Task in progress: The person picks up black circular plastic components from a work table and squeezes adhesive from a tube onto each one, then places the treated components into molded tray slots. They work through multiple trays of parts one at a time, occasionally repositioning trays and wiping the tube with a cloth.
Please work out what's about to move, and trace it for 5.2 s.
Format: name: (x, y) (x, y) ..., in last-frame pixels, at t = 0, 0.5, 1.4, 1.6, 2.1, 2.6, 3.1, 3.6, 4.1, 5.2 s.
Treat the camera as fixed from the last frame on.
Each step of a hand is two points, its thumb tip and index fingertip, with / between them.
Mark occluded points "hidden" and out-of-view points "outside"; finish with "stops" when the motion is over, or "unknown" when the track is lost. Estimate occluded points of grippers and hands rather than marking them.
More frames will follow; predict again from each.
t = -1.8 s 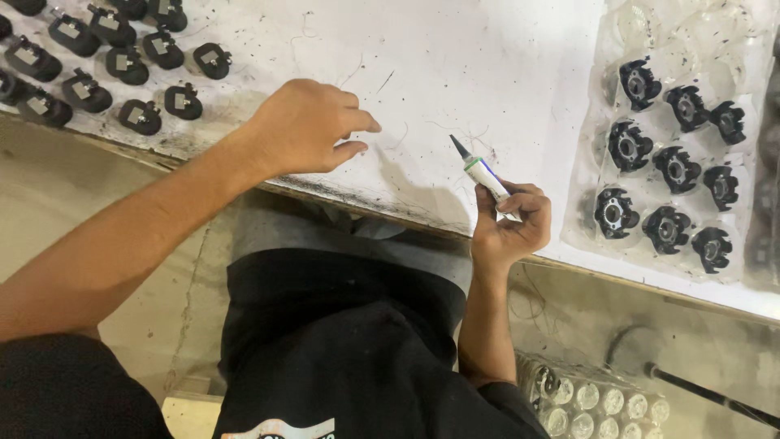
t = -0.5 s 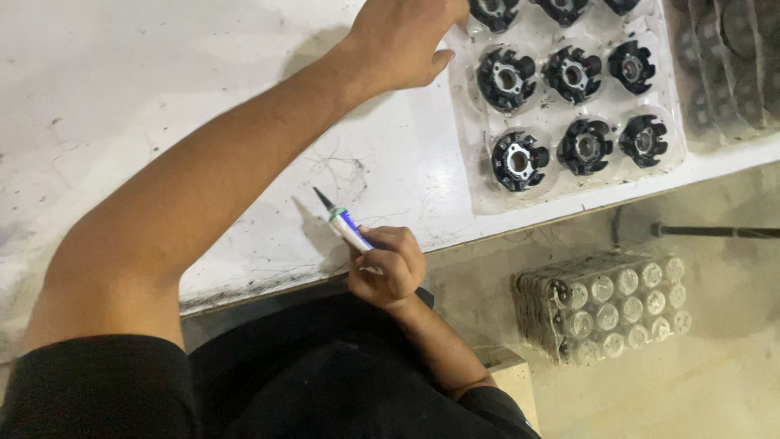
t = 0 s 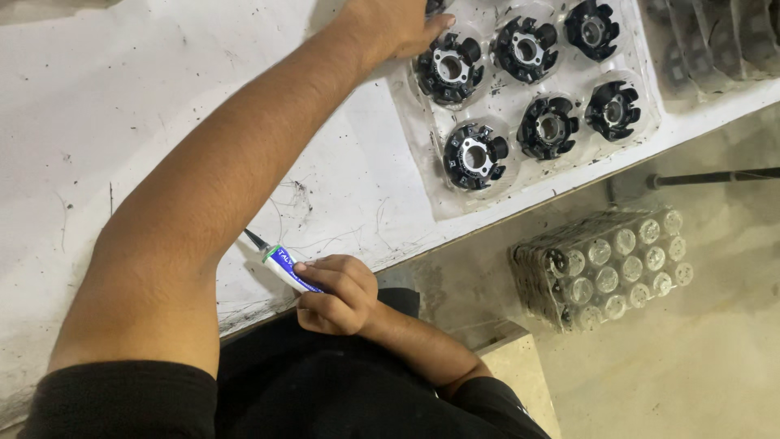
white and blue adhesive tube: (285, 266) (289, 321) (375, 339) (271, 418) outside outside outside outside outside outside
black circular stator component: (448, 68) (454, 82) (155, 136) (185, 183) (208, 212) (213, 226) (193, 233) (190, 239) (188, 245) hidden
left hand: (449, 22)/(417, 14) (471, 97)/(453, 65) (88, 372)/(115, 224) outside outside outside outside outside outside (480, 274)/(488, 264)
right hand: (306, 280)/(306, 294) (311, 334)/(310, 353) (372, 354)/(404, 367) (274, 423)/outside outside outside outside outside outside outside

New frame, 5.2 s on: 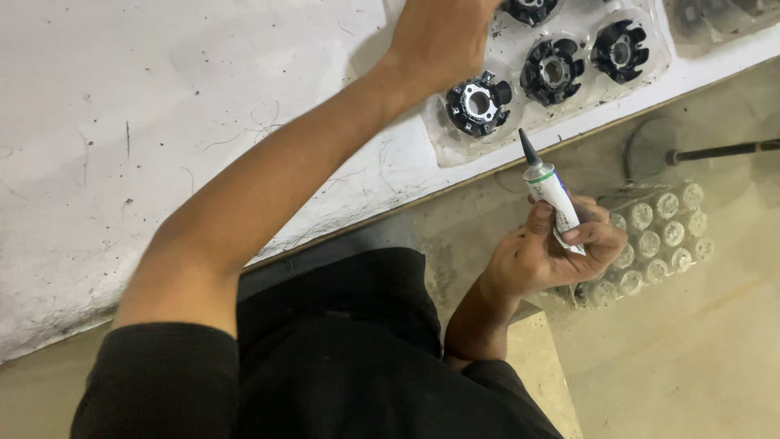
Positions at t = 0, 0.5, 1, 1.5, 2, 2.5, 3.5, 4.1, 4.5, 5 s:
white and blue adhesive tube: (552, 199) (583, 239) (409, 265) (278, 349) (268, 343) (258, 357) (264, 349) (571, 343) (659, 302) (568, 298)
black circular stator component: (478, 104) (488, 132) (303, 132) (321, 158) (314, 158) (289, 162) (287, 176) (467, 100) (490, 136) (471, 122)
left hand: (483, 41)/(490, 33) (522, 182)/(497, 146) (221, 256)/(236, 160) (81, 345)/(143, 287) (49, 327)/(116, 270) outside/(75, 258) (58, 290)/(133, 247) (462, 112)/(477, 116) (557, 144)/(562, 141) (436, 268)/(448, 255)
right hand: (546, 198)/(574, 234) (580, 245)/(598, 271) (406, 277)/(449, 295) (281, 345)/(311, 388) (280, 332)/(294, 382) (263, 346)/(288, 395) (270, 342)/(295, 390) (567, 345)/(594, 381) (652, 303)/(675, 334) (559, 304)/(589, 330)

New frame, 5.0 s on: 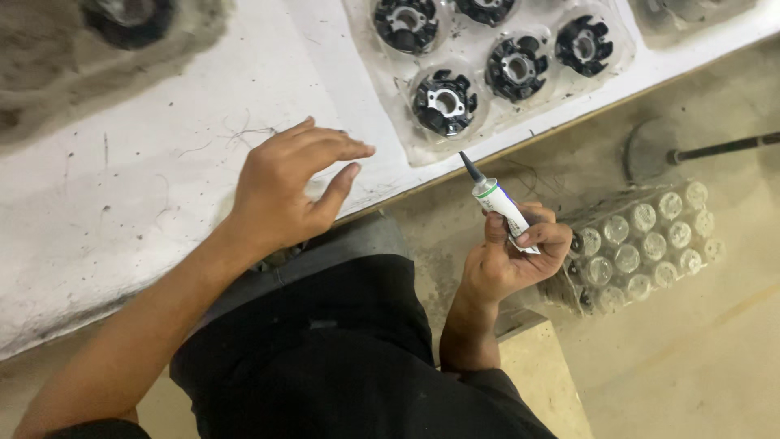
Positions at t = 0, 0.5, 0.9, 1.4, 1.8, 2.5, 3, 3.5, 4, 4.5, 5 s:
white and blue adhesive tube: (501, 207) (246, 208) (76, 259) (54, 188) outside outside (126, 277) (185, 266) (126, 266) outside hidden
black circular stator component: hidden (145, 43) (145, 43) (145, 43) (145, 43) (145, 43) (191, 45) (197, 104) (202, 154) (228, 107) (228, 107)
clear molded tray full of stators: (91, 55) (91, 55) (91, 55) (73, 111) (19, 136) outside outside stops
left hand: (355, 167)/(366, 154) outside outside outside outside outside (40, 192)/outside unknown
right hand: (492, 212)/(525, 239) (242, 221)/(282, 230) (78, 269)/(116, 274) (54, 200)/(89, 216) outside outside/(3, 251) (128, 288)/(168, 299) (182, 274)/(221, 283) (129, 280)/(169, 280) outside outside

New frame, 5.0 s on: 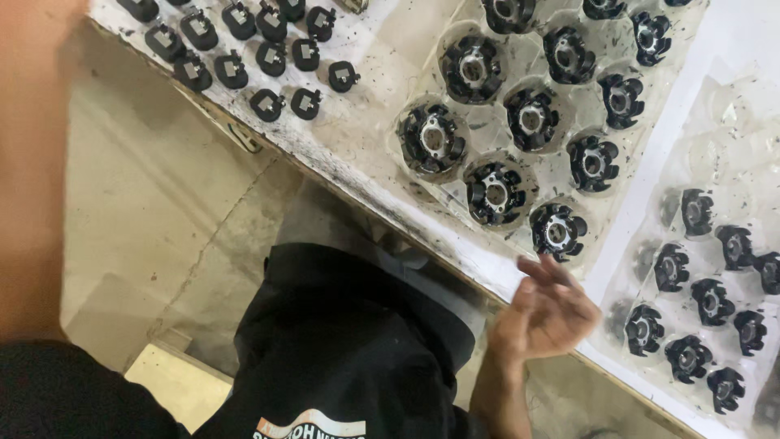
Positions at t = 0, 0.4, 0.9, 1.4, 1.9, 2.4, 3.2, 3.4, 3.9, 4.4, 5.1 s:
black circular stator component: (496, 194) (496, 194) (496, 194) (496, 194) outside outside outside outside outside hidden hidden
clear molded tray full of stators: (548, 85) (548, 85) (548, 85) outside outside outside outside outside outside hidden hidden
left hand: outside outside outside (751, 8)/(717, 54) outside outside outside outside outside unknown
right hand: (530, 281)/(563, 287) (709, 142)/(734, 160) outside outside outside outside outside outside outside outside unknown

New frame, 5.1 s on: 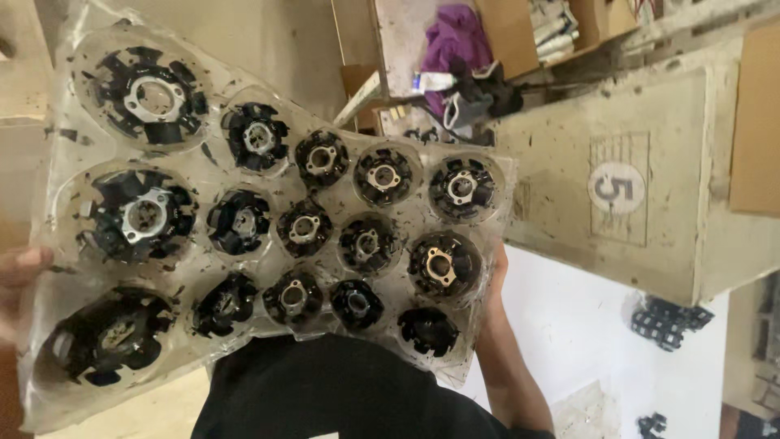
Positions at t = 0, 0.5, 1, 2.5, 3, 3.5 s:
black circular stator component: (140, 217) (29, 90) outside outside outside outside
clear molded tray full of stators: (303, 227) (195, 46) outside outside outside outside
left hand: (37, 245)/(54, 243) outside/(7, 135) outside outside outside outside
right hand: (497, 234)/(471, 223) outside outside outside outside outside

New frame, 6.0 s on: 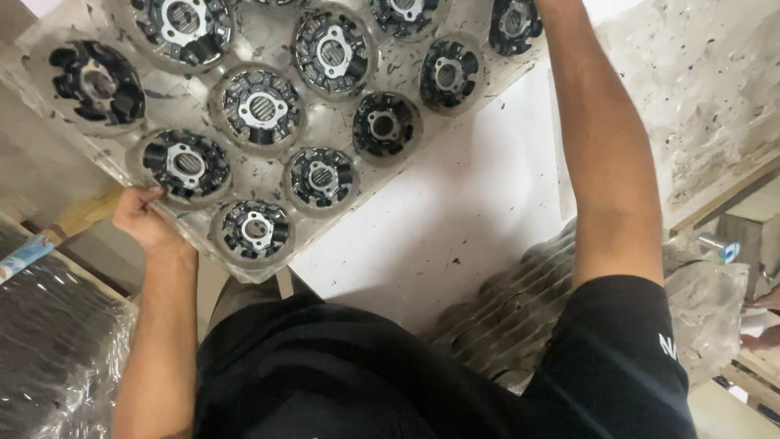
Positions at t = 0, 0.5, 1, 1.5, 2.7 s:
black circular stator component: (185, 167) (195, 147) (190, 160) (178, 163) (216, 210)
clear molded tray full of stators: (323, 61) (323, 59) (325, 67) (331, 93) (391, 199)
left hand: (143, 177)/(149, 173) (164, 166)/(131, 136) (164, 181)/(84, 157) (141, 204)/(56, 166) (159, 218)/(105, 173)

